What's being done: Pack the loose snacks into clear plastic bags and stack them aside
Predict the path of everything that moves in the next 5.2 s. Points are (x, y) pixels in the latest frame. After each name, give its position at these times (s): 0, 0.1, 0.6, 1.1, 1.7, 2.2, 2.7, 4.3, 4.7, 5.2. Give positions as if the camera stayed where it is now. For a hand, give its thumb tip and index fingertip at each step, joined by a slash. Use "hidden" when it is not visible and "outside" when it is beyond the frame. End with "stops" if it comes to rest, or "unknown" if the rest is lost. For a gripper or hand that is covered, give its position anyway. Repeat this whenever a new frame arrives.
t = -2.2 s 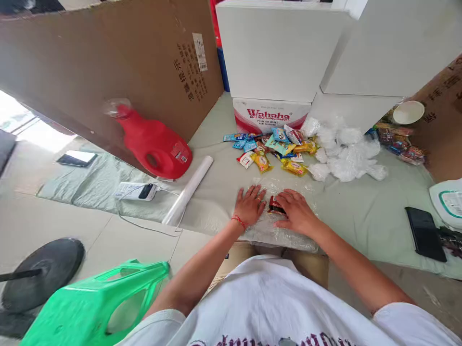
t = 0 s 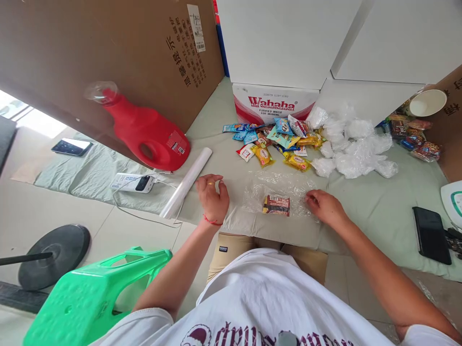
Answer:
red and black snack packet: (276, 205) (276, 205) (277, 204) (272, 206) (270, 204) (275, 205) (274, 204) (409, 141) (407, 144) (407, 144)
clear plastic wrap: (280, 199) (281, 198) (284, 198) (271, 204) (276, 205) (279, 204) (280, 205) (413, 140) (409, 144) (409, 144)
clear plastic wrap: (323, 166) (323, 166) (323, 166) (323, 166) (323, 166) (323, 166) (323, 166) (323, 166) (320, 164) (309, 189)
left hand: (221, 184)/(223, 179) (240, 197)/(249, 191) (272, 218)/(284, 204) (267, 213)/(280, 207) (258, 200)/(247, 197) (273, 205)/(277, 208) (272, 207)/(262, 195) (257, 206)/(261, 202) (256, 207)/(261, 205) (271, 206)/(274, 204)
right hand: (308, 197)/(306, 197) (306, 186)/(304, 184) (280, 179)/(280, 180) (281, 212)/(268, 200) (277, 221)/(264, 208) (276, 225)/(267, 215) (294, 210)/(293, 206) (404, 130)/(402, 134) (331, 169)/(324, 164) (319, 192)/(321, 197)

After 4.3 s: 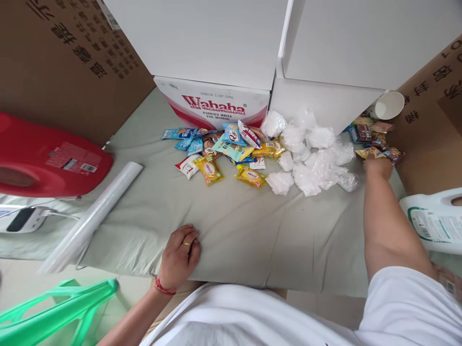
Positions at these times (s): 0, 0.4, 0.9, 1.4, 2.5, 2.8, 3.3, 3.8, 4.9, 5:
clear plastic wrap: (280, 183) (278, 182) (253, 223) (214, 227) (227, 240) (231, 245) (219, 228) (223, 235) (222, 242) (224, 245)
left hand: (195, 241)/(201, 236) (193, 244)/(200, 241) (202, 250)/(209, 244) (207, 231)/(206, 231) (203, 234)/(204, 233) (208, 235)/(205, 231) (220, 245)/(220, 247) (213, 244)/(211, 250) (222, 262)/(219, 263) (219, 260)/(217, 258)
right hand: (367, 142)/(366, 145) (290, 187)/(283, 181) (261, 231)/(269, 230) (278, 226)/(284, 228) (243, 234)/(248, 235) (251, 242)/(254, 242) (228, 258)/(225, 253) (232, 244)/(237, 245) (228, 253)/(237, 233) (231, 246)/(237, 240)

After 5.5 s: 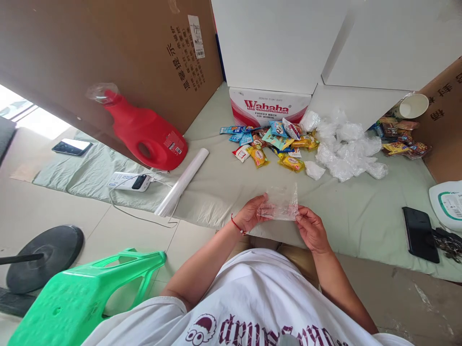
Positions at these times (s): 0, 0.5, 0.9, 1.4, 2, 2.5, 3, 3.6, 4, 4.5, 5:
clear plastic wrap: (279, 204) (275, 207) (278, 202) (274, 200) (269, 206) (275, 201) (275, 198) (275, 198) (271, 204) (275, 209) (268, 208)
left hand: (269, 196)/(269, 202) (267, 192)/(266, 205) (247, 191)/(244, 201) (251, 196)/(255, 200) (250, 200)/(244, 194) (246, 208)/(251, 209) (220, 178)/(224, 175) (253, 212)/(255, 220) (222, 209)/(232, 212) (264, 194)/(264, 181) (240, 234)/(235, 225)
right hand: (298, 216)/(297, 218) (278, 209)/(277, 210) (315, 213)/(315, 216) (274, 182)/(271, 176) (260, 181)/(261, 181) (277, 175)/(277, 176) (294, 173)/(296, 176) (300, 175)/(301, 177) (306, 172)/(306, 168) (286, 228)/(283, 209) (304, 205)/(297, 196)

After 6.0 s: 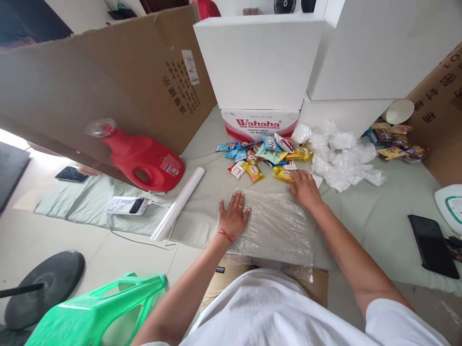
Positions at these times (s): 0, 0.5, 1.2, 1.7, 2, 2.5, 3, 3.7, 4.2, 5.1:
clear plastic wrap: (274, 229) (272, 230) (271, 233) (270, 231) (273, 238) (264, 238) (263, 238) (263, 235) (273, 232) (263, 237)
yellow snack packet: (284, 175) (288, 195) (259, 222) (259, 222) (259, 222) (258, 218) (258, 215) (265, 227) (271, 237) hidden
flat white packet: (289, 165) (289, 165) (285, 166) (314, 180) (265, 213) (256, 216) (258, 225) (259, 224) (267, 225) (263, 225)
left hand: (249, 209)/(245, 195) (248, 209)/(245, 195) (246, 209)/(245, 196) (247, 209)/(245, 196) (246, 210)/(245, 196) (247, 213)/(245, 197) (244, 208)/(242, 195) (233, 207)/(232, 195) (261, 235)/(265, 226) (238, 225)/(227, 199)
right hand: (291, 185)/(291, 172) (293, 198)/(290, 190) (283, 167)/(294, 158) (321, 173)/(321, 176) (276, 206)/(278, 211) (263, 223)/(258, 208) (266, 232)/(261, 214) (265, 233)/(259, 217) (268, 198)/(268, 189) (275, 236)/(254, 234)

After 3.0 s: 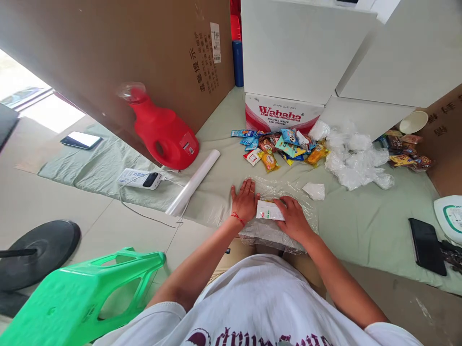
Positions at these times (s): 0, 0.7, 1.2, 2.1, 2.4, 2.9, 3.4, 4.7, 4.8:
clear plastic wrap: (274, 223) (276, 220) (284, 218) (276, 222) (272, 222) (270, 221) (268, 220) (277, 219) (276, 219)
yellow snack packet: (271, 202) (279, 213) (285, 222) hidden hidden hidden hidden hidden hidden
flat white packet: (271, 210) (273, 210) (281, 212) (276, 211) (275, 209) (274, 209) (273, 210) (276, 207) (276, 207)
left hand: (258, 193)/(256, 182) (249, 190)/(248, 180) (275, 220)/(278, 212) (253, 208)/(246, 182) (252, 208)/(257, 199) (253, 205)/(254, 179) (224, 210)/(228, 216) (266, 231)/(266, 222) (265, 221)/(268, 212)
right hand: (278, 218)/(274, 201) (277, 219)/(273, 204) (282, 187)/(281, 179) (287, 223)/(266, 218) (286, 220)/(268, 216) (286, 219)/(269, 217) (286, 219)/(269, 218) (285, 217)/(272, 220) (285, 217)/(273, 220)

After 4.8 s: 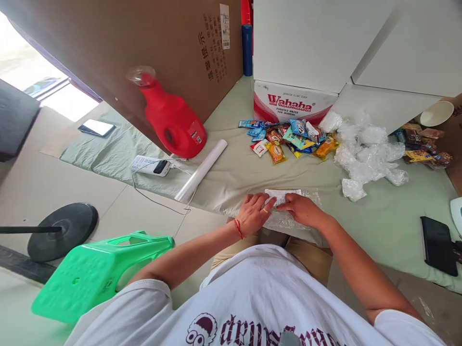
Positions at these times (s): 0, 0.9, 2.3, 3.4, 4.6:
clear plastic wrap: (280, 210) (273, 208) (287, 211) (265, 196) (292, 194)
flat white packet: (280, 198) (277, 201) (277, 195) (274, 195) (291, 194)
left hand: (269, 211)/(273, 203) (240, 198)/(243, 199) (263, 218)/(267, 220) (248, 186)/(246, 198) (278, 198)/(289, 195)
right hand: (289, 209)/(277, 211) (287, 212)/(277, 204) (285, 208)/(278, 211) (277, 193)/(283, 202) (313, 182)/(312, 182)

